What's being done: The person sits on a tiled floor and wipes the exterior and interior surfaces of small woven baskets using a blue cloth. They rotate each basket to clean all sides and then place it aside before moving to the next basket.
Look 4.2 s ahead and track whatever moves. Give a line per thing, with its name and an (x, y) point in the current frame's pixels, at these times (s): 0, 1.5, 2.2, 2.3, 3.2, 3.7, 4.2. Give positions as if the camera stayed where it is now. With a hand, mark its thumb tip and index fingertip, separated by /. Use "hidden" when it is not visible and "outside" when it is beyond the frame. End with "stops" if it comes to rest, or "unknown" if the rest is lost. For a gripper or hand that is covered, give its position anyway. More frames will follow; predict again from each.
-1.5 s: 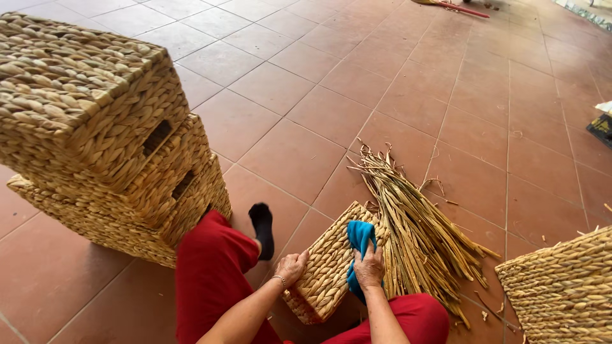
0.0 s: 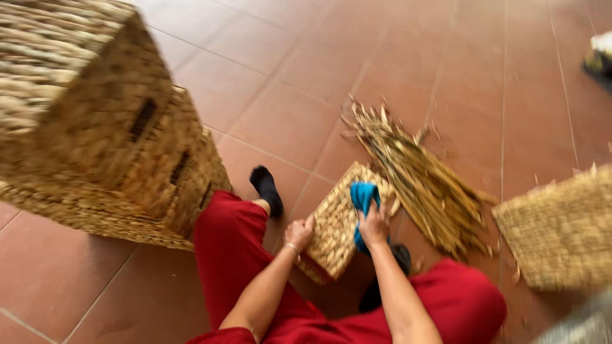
small woven basket: (342, 222) (341, 223) (346, 225) (350, 219) (348, 227) (347, 227) (355, 194)
blue cloth: (364, 205) (358, 212) (350, 206) (329, 245) (355, 213) (394, 195) (384, 218)
left hand: (316, 207)/(311, 220) (311, 216)/(307, 226) (305, 228)/(304, 238) (305, 228)/(305, 239) (303, 234)/(305, 247) (338, 198)/(333, 206) (310, 218)/(325, 226)
right hand: (352, 202)/(370, 184) (350, 221)/(357, 203) (351, 215)/(350, 206) (333, 250)/(327, 233) (363, 219)/(361, 209) (394, 191)/(394, 188) (385, 233)/(391, 216)

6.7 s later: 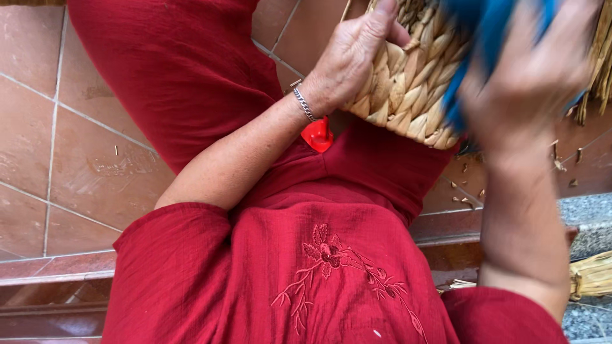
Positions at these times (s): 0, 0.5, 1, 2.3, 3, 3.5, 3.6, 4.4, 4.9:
small woven basket: (411, 67) (452, 86) (409, 49) outside outside (359, 1) (361, 3) outside outside
blue cloth: (488, 38) (410, 118) hidden (352, 88) (312, 64) outside outside (313, 20) outside
left hand: (382, 9)/(403, 46) (371, 25)/(389, 51) (348, 17)/(374, 38) (290, 36)/(293, 52) (287, 26)/(296, 32) (305, 21)/(311, 38) (303, 25)/(311, 39) outside/(288, 4) outside/(305, 16)
right hand: (475, 54)/outside (416, 110)/(420, 63) unknown

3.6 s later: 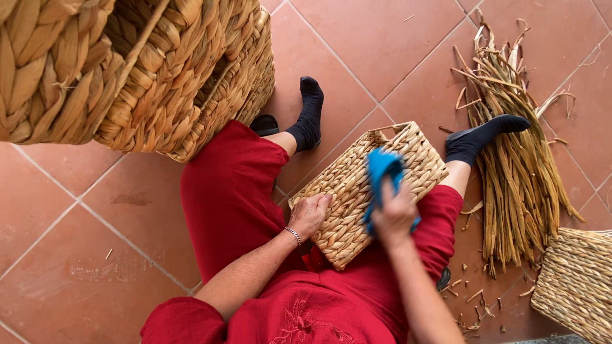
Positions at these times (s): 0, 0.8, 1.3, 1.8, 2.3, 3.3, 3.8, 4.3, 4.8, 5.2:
small woven basket: (361, 193) (367, 182) (362, 191) (366, 195) (369, 189) (366, 193) (368, 192) (372, 173) (363, 173) (362, 176)
blue cloth: (385, 180) (337, 198) (429, 155) (404, 171) (328, 224) (431, 149) (402, 160) (323, 198) (355, 160) (432, 128)
left hand: (326, 197)/(326, 203) (312, 167)/(317, 183) (331, 180)/(328, 192) (330, 180)/(330, 191) (315, 167)/(323, 182) (323, 165)/(324, 184) (316, 158)/(325, 180) (309, 151)/(321, 171) (305, 150)/(317, 170) (310, 153)/(320, 172)
right hand: (380, 195)/(385, 172) (350, 205)/(346, 187) (418, 166)/(425, 146) (405, 187)/(406, 167) (342, 234)/(333, 218) (418, 161)/(425, 141) (405, 178)/(400, 157) (323, 184)/(326, 165) (341, 167)/(346, 146) (392, 128)/(404, 111)

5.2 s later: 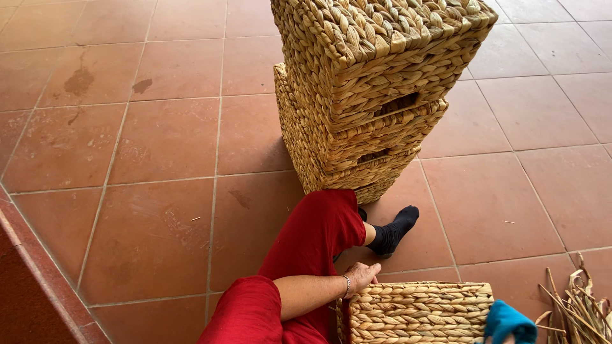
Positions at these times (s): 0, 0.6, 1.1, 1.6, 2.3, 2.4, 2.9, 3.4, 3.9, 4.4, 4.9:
small woven basket: (418, 315) (420, 319) (422, 320) (414, 321) (404, 334) (402, 336) outside (458, 337) (442, 332) (453, 335) (455, 331)
blue cloth: (509, 325) (458, 321) (367, 306) (489, 334) outside outside outside outside (531, 316) (442, 331) (448, 325)
left hand: (384, 261)/(381, 284) (383, 263)/(380, 285) (380, 264)/(377, 283) (383, 266)/(377, 281) (412, 290)/(398, 299) (437, 287)/(424, 297) (472, 306)/(477, 326) (426, 311)/(428, 318) (427, 295)/(430, 309) (427, 287)/(431, 309) (423, 284)/(431, 305)
right hand: (466, 296)/(484, 291) (432, 300)/(440, 299) (371, 308)/(376, 296) (451, 323)/(455, 308) outside outside outside outside (507, 320)/(534, 305) outside/(444, 329) outside/(445, 324)

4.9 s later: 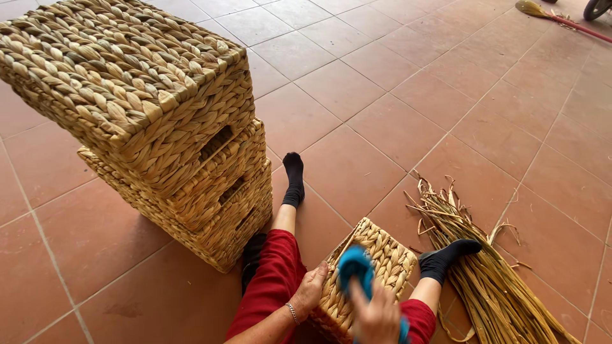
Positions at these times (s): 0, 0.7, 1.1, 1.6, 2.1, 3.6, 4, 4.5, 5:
small woven basket: (363, 275) (365, 280) (361, 288) (370, 284) (364, 286) (330, 263) (326, 266) (330, 271) (331, 271)
blue cloth: (358, 274) (361, 275) (395, 250) (345, 314) (377, 260) (327, 252) (386, 273) (355, 240) (318, 273)
left hand: (326, 258)/(341, 269) (327, 260)/(342, 275) (336, 268)/(352, 283) (332, 268)/(348, 285) (333, 273)/(345, 286) (315, 270)/(297, 243) (311, 275)/(292, 247) (306, 280)/(289, 249) (291, 275)/(287, 254)
right hand: (364, 291)/(355, 275) (367, 298)/(359, 278) (391, 262)/(390, 249) (355, 332)/(340, 316) (379, 279)/(373, 263) (329, 266)/(334, 248) (376, 261)/(384, 253) (357, 249)/(360, 231) (332, 293)/(332, 272)

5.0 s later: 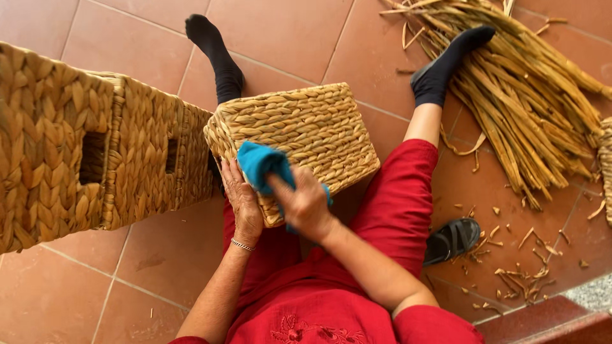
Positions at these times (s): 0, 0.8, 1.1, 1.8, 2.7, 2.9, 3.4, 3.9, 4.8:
small woven basket: (292, 151) (292, 153) (288, 151) (301, 146) (311, 140) (313, 139) (305, 146) (315, 158) (281, 163)
blue cloth: (268, 170) (300, 84) (358, 129) (381, 150) (357, 104) (409, 106) (376, 91) (427, 129) (323, 173)
left hand: (244, 182)/(232, 159) (261, 187)/(233, 161) (260, 179)/(233, 154) (278, 158)/(235, 117) (294, 183)/(244, 130) (298, 178)/(248, 126) (296, 184)/(247, 131) (274, 193)/(244, 122) (289, 225)/(266, 190)
right hand: (295, 181)/(283, 161) (308, 95)/(306, 74) (346, 131)/(358, 113) (381, 128)/(387, 120) (359, 127)/(363, 109) (390, 105)/(400, 90) (369, 103)/(378, 84) (426, 119)/(434, 113) (324, 186)/(324, 171)

